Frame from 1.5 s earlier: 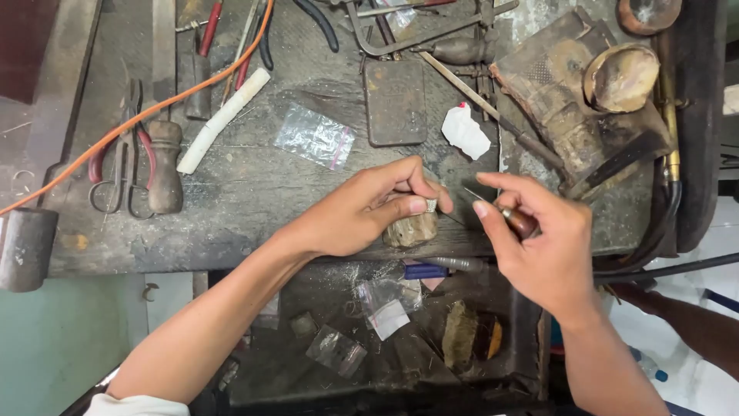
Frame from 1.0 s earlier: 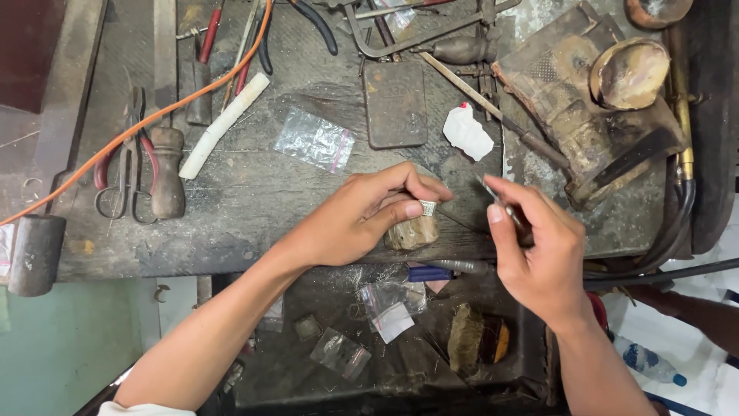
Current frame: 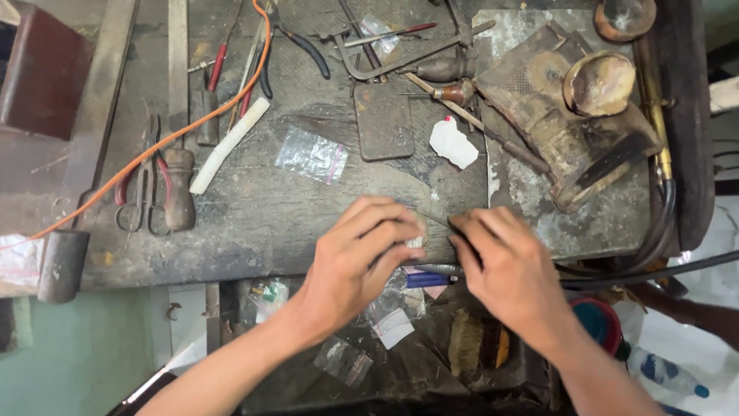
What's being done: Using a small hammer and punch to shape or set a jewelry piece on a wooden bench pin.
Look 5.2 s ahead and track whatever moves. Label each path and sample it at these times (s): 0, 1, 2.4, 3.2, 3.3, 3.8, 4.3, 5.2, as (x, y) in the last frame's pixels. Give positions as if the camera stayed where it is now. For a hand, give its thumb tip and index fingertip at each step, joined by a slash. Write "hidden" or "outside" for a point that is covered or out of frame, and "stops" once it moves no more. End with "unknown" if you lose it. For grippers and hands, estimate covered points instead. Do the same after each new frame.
silver square-faced ring: (415, 240) (427, 258) stops
thin metal needle file: (453, 229) (453, 271) (446, 280) (447, 286) (446, 284) (449, 289) (449, 288) (509, 216)
left hand: (426, 254)/(421, 234) (437, 269)/(424, 254) (427, 255)/(418, 254) (428, 260)/(418, 257) (428, 258)/(417, 256) (432, 260)/(417, 259) (432, 262)/(419, 257) (441, 264)/(421, 257)
right hand: (456, 240)/(453, 221) (457, 285)/(453, 256) (446, 279)/(435, 260) (448, 286)/(436, 262) (446, 282)/(434, 259) (450, 291)/(439, 265) (449, 288)/(438, 260) (510, 224)/(506, 194)

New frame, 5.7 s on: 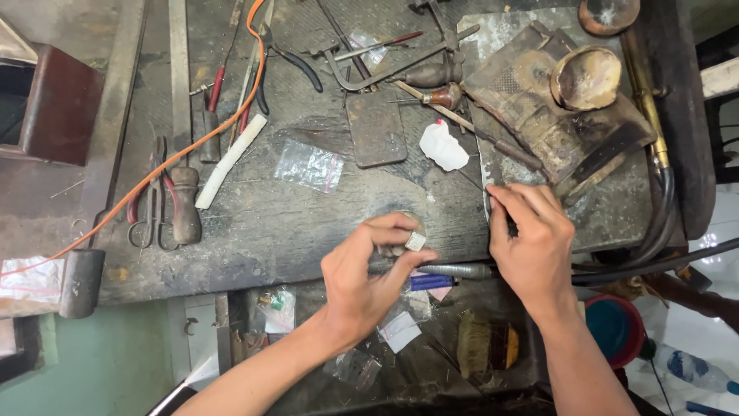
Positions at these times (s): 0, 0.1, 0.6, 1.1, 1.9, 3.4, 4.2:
silver square-faced ring: (416, 242) (414, 234) (407, 204) (396, 202) (399, 199) (391, 189) (394, 190)
thin metal needle file: (478, 188) (477, 187) (471, 185) (414, 144) (407, 147) (440, 198) (448, 200)
left hand: (433, 249)/(406, 241) (434, 241)/(410, 219) (443, 217)/(410, 195) (436, 215)/(400, 196) (431, 214)/(407, 190) (408, 198)/(394, 178) (410, 199)/(398, 180)
right hand: (498, 199)/(487, 193) (496, 197)/(486, 190) (504, 207)/(481, 189) (428, 148)/(417, 145) (419, 151)/(405, 147) (459, 214)/(441, 210) (466, 208)/(454, 210)

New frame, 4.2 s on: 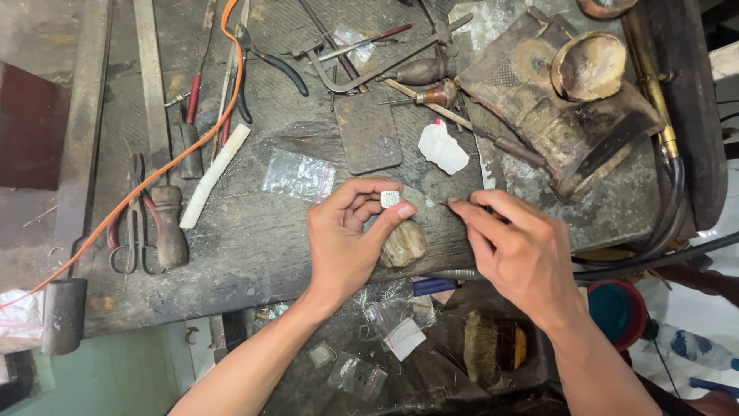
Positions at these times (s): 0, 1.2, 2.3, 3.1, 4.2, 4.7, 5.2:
silver square-faced ring: (390, 199) (393, 202) (420, 226) stops
thin metal needle file: (448, 205) (450, 192) (448, 235) stops
left hand: (409, 207)/(394, 188) (411, 211)/(398, 190) (422, 235)/(425, 220) (426, 233)/(423, 222) stops
right hand: (468, 213)/(456, 215) (466, 206)/(451, 201) (460, 246)/(440, 219) (453, 240)/(434, 221) (454, 255)/(432, 220) stops

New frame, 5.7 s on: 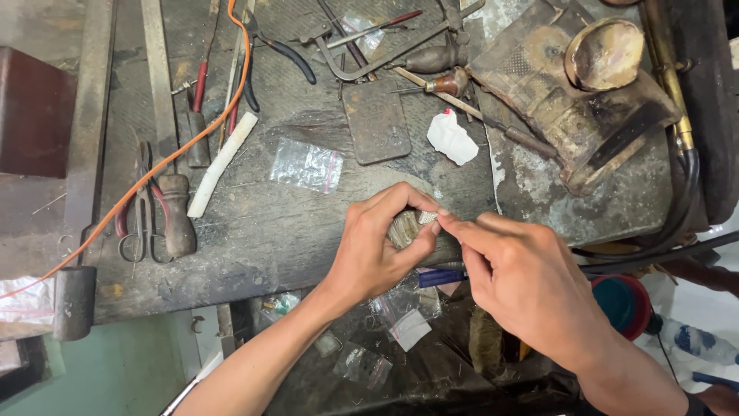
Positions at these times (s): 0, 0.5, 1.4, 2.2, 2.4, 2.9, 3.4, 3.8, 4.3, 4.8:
silver square-faced ring: (426, 216) (427, 216) (426, 217) (427, 218) (426, 218) (426, 217) (426, 217) (424, 220) (408, 195) (407, 194)
thin metal needle file: (455, 235) (457, 235) (458, 235) (455, 235) (456, 234) (438, 154) (400, 139) (440, 161) (448, 197) (446, 195)
left hand: (431, 225)/(432, 215) (431, 222)/(430, 214) (432, 225)/(429, 215) (435, 226)/(429, 216) (436, 225)/(429, 215) (432, 226)/(426, 216) (432, 226)/(424, 216) (418, 235)/(428, 216) (407, 202)/(415, 185) (407, 201)/(413, 186)
right hand: (466, 246)/(441, 212) (467, 241)/(440, 216) (468, 240)/(442, 219) (469, 243)/(438, 211) (466, 240)/(438, 214) (457, 163)/(433, 141) (433, 148)/(404, 138) (471, 177)/(442, 152) (473, 217)/(451, 196) (470, 213)/(450, 193)

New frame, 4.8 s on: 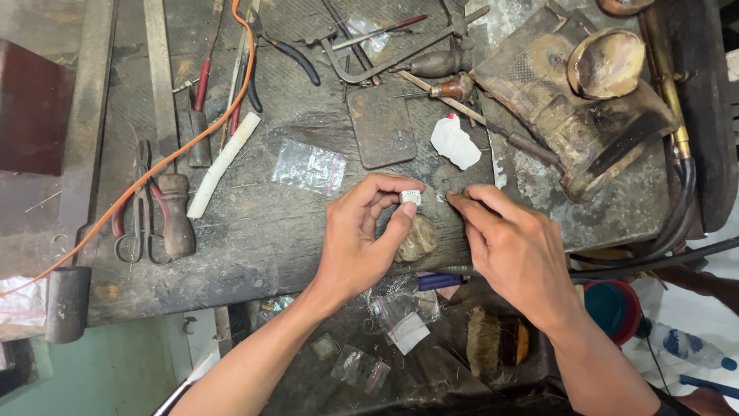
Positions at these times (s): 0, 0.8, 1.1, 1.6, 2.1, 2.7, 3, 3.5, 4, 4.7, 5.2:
silver square-faced ring: (411, 198) (411, 198) (413, 199) (416, 203) (433, 219) stops
thin metal needle file: (448, 199) (449, 199) (450, 200) (456, 200) (460, 225) (457, 231) (457, 232) (458, 234) (458, 235) stops
left hand: (410, 204)/(416, 190) (411, 205)/(417, 191) (412, 205)/(418, 191) (416, 210)/(423, 195) (429, 227)/(438, 210) (432, 232)/(436, 213) (434, 233)/(435, 213) (435, 231)/(434, 213) (438, 227)/(434, 216) (431, 231)/(436, 219) (431, 233)/(437, 220)
right hand: (472, 217)/(452, 197) (473, 214)/(454, 196) (470, 215)/(452, 197) (477, 212)/(462, 195) (479, 236)/(460, 215) (468, 240)/(448, 216) (468, 238)/(446, 216) (469, 238)/(446, 216) (466, 236)/(444, 216) (466, 248)/(441, 219) (464, 243)/(440, 222)

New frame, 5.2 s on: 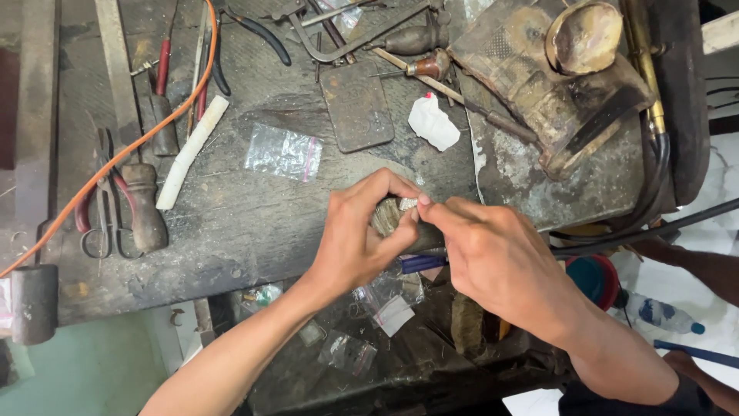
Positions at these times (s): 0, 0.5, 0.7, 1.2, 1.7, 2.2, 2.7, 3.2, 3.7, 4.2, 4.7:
silver square-faced ring: (408, 203) (410, 203) (409, 203) (408, 204) (405, 204) (409, 201) (406, 197) (406, 201) (405, 201) (380, 180) (379, 176)
thin metal needle file: (434, 221) (440, 220) (438, 220) (435, 223) (433, 220) (431, 215) (429, 213) (406, 133) (379, 121) (436, 161) (428, 183)
left hand: (410, 216)/(414, 202) (416, 211)/(412, 201) (415, 212)/(410, 200) (410, 211)/(412, 201) (409, 211)/(409, 203) (408, 209)/(416, 192) (405, 205)/(414, 188) (401, 211)/(414, 193) (400, 210)/(411, 196) (382, 192)/(388, 168) (380, 184)/(386, 165)
right hand: (443, 225)/(419, 205) (450, 231)/(423, 199) (446, 230)/(421, 200) (449, 234)/(421, 203) (445, 224)/(416, 209) (441, 227)/(422, 198) (437, 224)/(418, 198) (422, 137)/(396, 120) (408, 130)/(382, 120) (446, 168)/(425, 142) (449, 200)/(430, 179)

